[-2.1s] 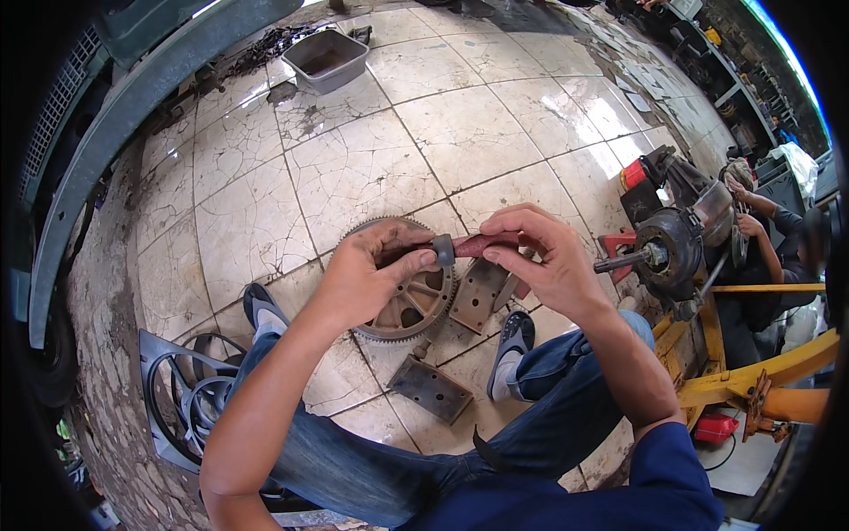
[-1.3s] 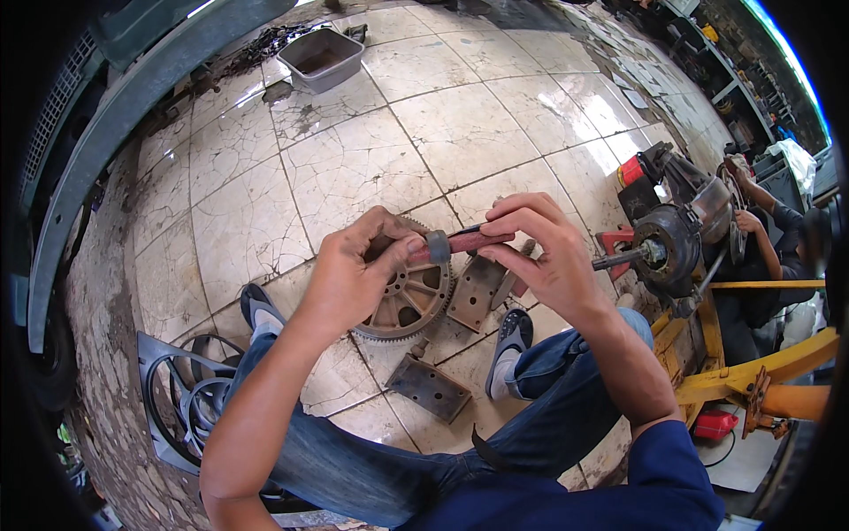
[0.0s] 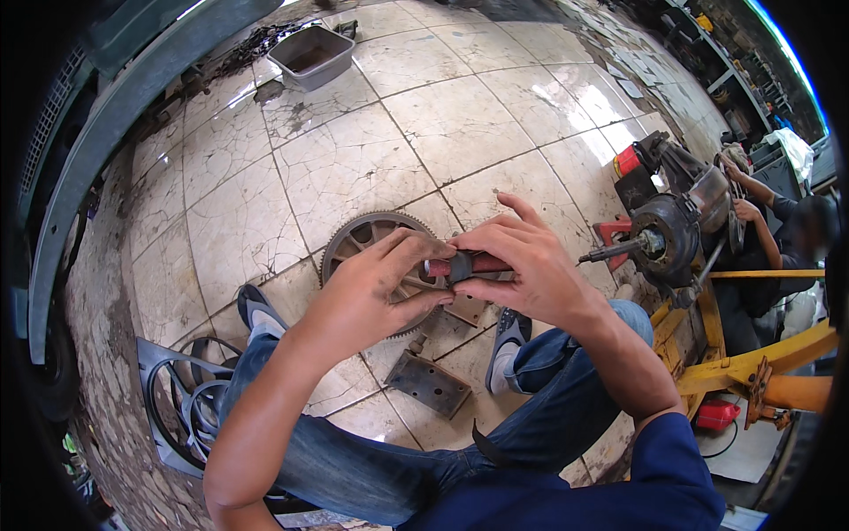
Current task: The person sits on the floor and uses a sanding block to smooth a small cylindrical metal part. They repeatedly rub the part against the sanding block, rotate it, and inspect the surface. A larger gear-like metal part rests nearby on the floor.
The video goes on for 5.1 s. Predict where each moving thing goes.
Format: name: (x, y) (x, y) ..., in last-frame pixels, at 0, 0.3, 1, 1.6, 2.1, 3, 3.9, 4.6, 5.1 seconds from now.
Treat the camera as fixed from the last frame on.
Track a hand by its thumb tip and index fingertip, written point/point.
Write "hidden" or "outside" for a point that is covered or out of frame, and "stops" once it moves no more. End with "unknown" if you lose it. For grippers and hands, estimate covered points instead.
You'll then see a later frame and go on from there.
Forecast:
rolled red sandpaper: (475, 264) (478, 266) (471, 268) (453, 301) (463, 295) (472, 297) (441, 286) (453, 278) (450, 279)
small dark metal bushing: (460, 267) (459, 267) (448, 268) (437, 300) (448, 298) (457, 299) (425, 284) (433, 279) (433, 279)
left hand: (448, 292)/(443, 250) (439, 283)/(436, 255) (417, 283)/(422, 262) (407, 312)/(407, 289) (417, 316)/(414, 302) (413, 319)/(409, 304) (435, 314)/(429, 263) (428, 302)/(432, 258) (431, 304)/(434, 262)
right hand: (457, 289)/(455, 247) (456, 296)/(456, 250) (447, 292)/(454, 252) (436, 326)/(440, 287) (446, 324)/(452, 287) (451, 324)/(456, 289) (454, 297)/(450, 274) (461, 300)/(450, 258) (460, 300)/(454, 274)

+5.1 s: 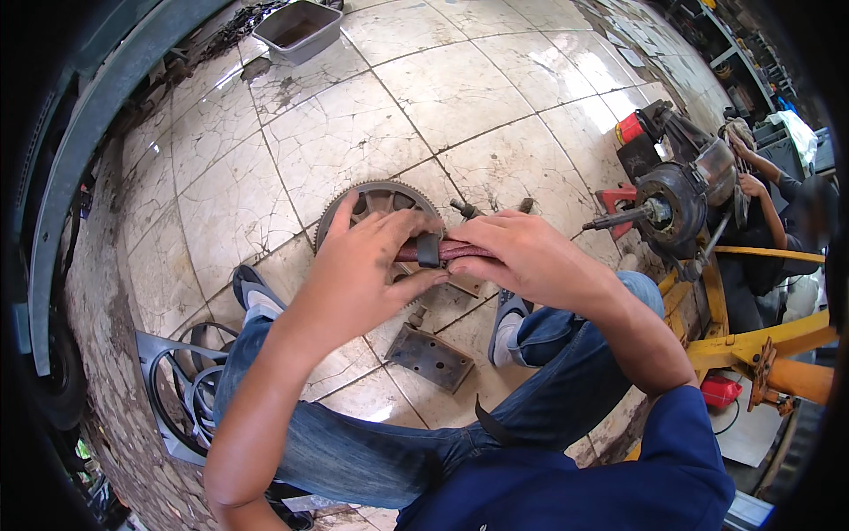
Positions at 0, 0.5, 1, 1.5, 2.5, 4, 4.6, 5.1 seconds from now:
left hand: (427, 277)/(429, 231) (429, 271)/(434, 223) (428, 274)/(427, 222) (430, 277)/(422, 223) (432, 268)/(427, 212) (418, 260)/(417, 218) (420, 269)/(427, 218) (421, 275)/(429, 231)
right hand: (458, 272)/(451, 243) (460, 266)/(453, 245) (461, 276)/(454, 249) (461, 270)/(452, 244) (459, 260)/(459, 252) (461, 254)/(452, 226) (455, 256)/(451, 233) (467, 264)/(460, 238)

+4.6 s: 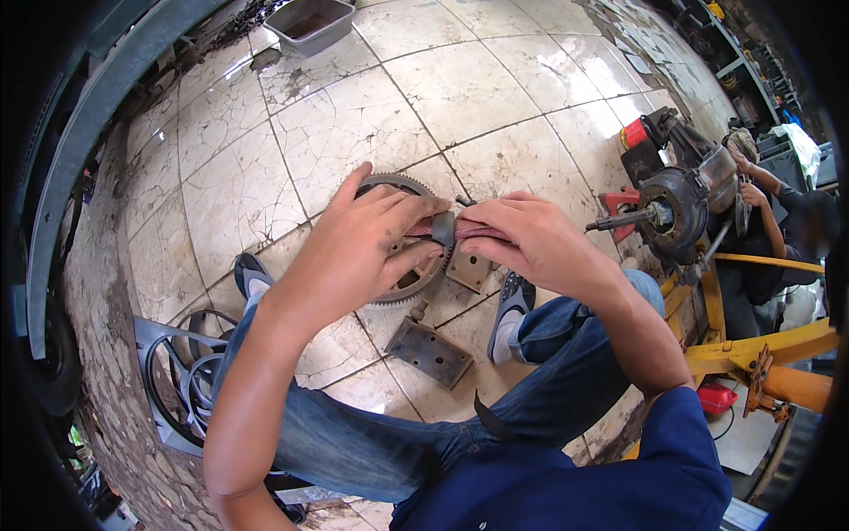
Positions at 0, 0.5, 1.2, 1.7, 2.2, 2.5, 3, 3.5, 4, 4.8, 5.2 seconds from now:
rolled red sandpaper: (462, 228) (464, 237) (457, 226) (453, 234) (450, 228) (439, 229) (425, 236) (415, 232) (435, 242) (433, 253) (443, 248)
small dark metal bushing: (443, 228) (445, 238) (438, 231) (435, 237) (432, 232) (422, 228) (411, 242) (430, 227) (454, 236) (450, 250) (460, 245)
left hand: (429, 258)/(438, 207) (429, 263)/(440, 220) (433, 256)/(428, 216) (427, 265)/(426, 217) (425, 256)/(418, 216) (416, 253)/(415, 210) (398, 270)/(390, 226) (417, 246)/(413, 217) (427, 262)/(417, 217) (404, 271)/(408, 234) (415, 265)/(428, 230)
right hand: (464, 246)/(461, 223) (476, 253)/(469, 229) (481, 241)/(469, 209) (471, 248)/(465, 221) (474, 246)/(460, 206) (459, 240)/(454, 220) (452, 254)/(443, 245) (465, 274)/(461, 179) (461, 270)/(451, 217) (458, 277)/(450, 225) (463, 271)/(456, 226)

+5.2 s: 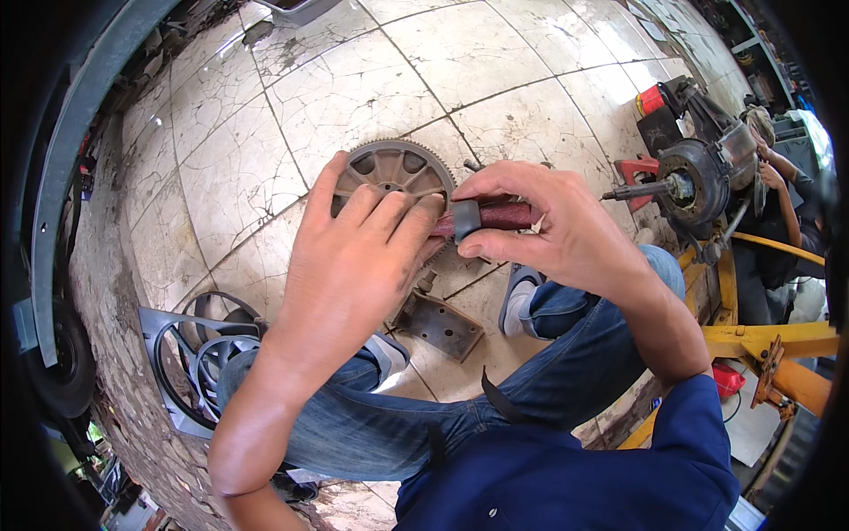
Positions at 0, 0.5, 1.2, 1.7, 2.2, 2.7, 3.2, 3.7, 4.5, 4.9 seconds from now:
rolled red sandpaper: (447, 223) (444, 230) (450, 224) (440, 221) (438, 219) (431, 220) (428, 217) (426, 221) (425, 215) (434, 211)
left hand: (416, 242)/(430, 203) (419, 253)/(421, 225) (417, 252)/(428, 211) (433, 252)/(422, 202) (426, 244)/(417, 201) (413, 250)/(403, 207) (404, 245)/(398, 199) (401, 249)/(400, 201) (392, 238)/(401, 195) (420, 233)/(429, 191)
right hand: (470, 249)/(462, 198) (477, 252)/(456, 206) (472, 250)/(464, 201) (469, 246)/(459, 190) (470, 241)/(456, 191) (466, 246)/(450, 194) (465, 245)/(449, 193) (465, 250)/(451, 197) (461, 245)/(449, 193) (467, 234)/(454, 178)

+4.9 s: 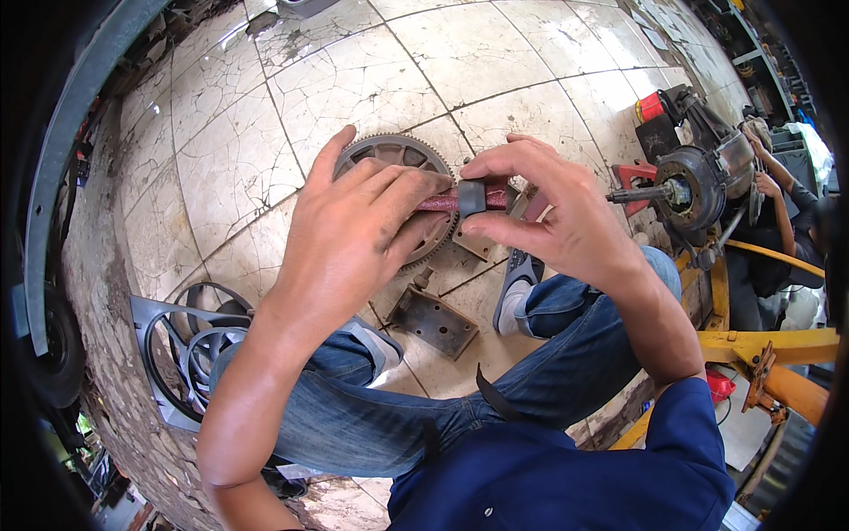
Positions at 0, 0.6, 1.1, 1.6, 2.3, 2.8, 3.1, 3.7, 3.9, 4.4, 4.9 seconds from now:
rolled red sandpaper: (442, 203) (429, 202) (428, 201) (429, 208) (428, 220) (428, 223) (430, 225) (431, 230) stops
small dark metal bushing: (471, 198) (466, 202) (473, 194) (471, 198) (470, 202) (462, 211) (464, 213) (462, 214) (458, 224) (455, 219) (456, 228)
left hand: (426, 225)/(438, 183) (423, 228)/(423, 184) (429, 223)/(431, 183) (441, 229)/(423, 189) (452, 236)/(429, 217) (446, 237)/(429, 213) (439, 242)/(428, 209) (437, 248)/(423, 227) (446, 244)/(424, 222) (437, 246)/(420, 222) (434, 252)/(424, 218)
right hand: (473, 228)/(464, 171) (473, 228)/(454, 184) (471, 225)/(451, 169) (472, 232)/(459, 164) (472, 242)/(446, 172) (457, 243)/(440, 180) (463, 245)/(444, 184) (471, 252)/(458, 198) (455, 249)/(437, 192) (463, 257)/(445, 202) (454, 259)/(437, 199)

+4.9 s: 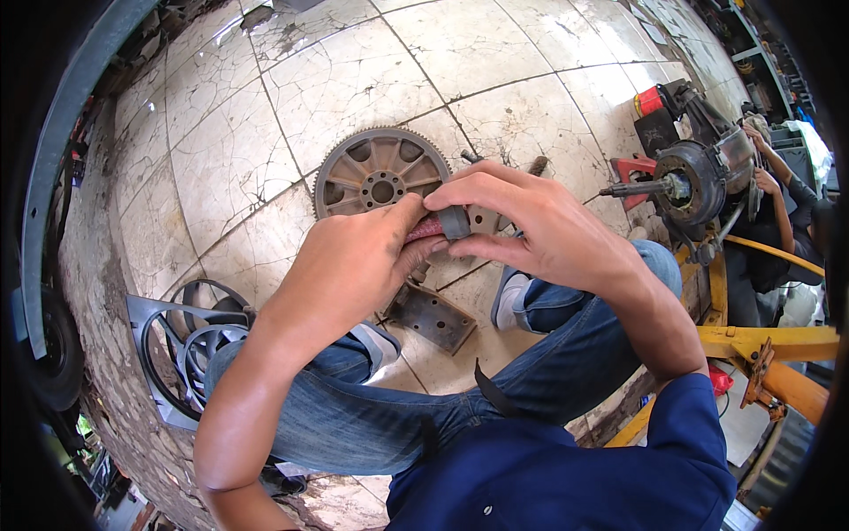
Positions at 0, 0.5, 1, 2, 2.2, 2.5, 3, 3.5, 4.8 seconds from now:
rolled red sandpaper: (423, 230) (418, 208) (421, 192) (345, 146) (337, 117) (343, 126) (369, 151) (376, 153) (406, 162)
small dark metal bushing: (454, 222) (464, 200) (471, 184) (483, 171) (432, 222) (376, 257) (415, 279) hidden (392, 287)
left hand: (431, 247)/(421, 212) (414, 234)/(395, 211) (440, 210)/(422, 191) (374, 152)/(348, 161) (349, 135)/(342, 144) (364, 143)/(328, 110) (388, 192)/(343, 165) (392, 181)/(350, 170) (406, 195)/(374, 163)
right hand: (452, 254)/(434, 192) (466, 240)/(446, 181) (456, 217)/(433, 163) (478, 200)/(458, 149) (437, 226)/(420, 190) (423, 235)/(424, 212) (453, 273)/(459, 255) (433, 253)/(443, 241) (465, 223)/(484, 218)

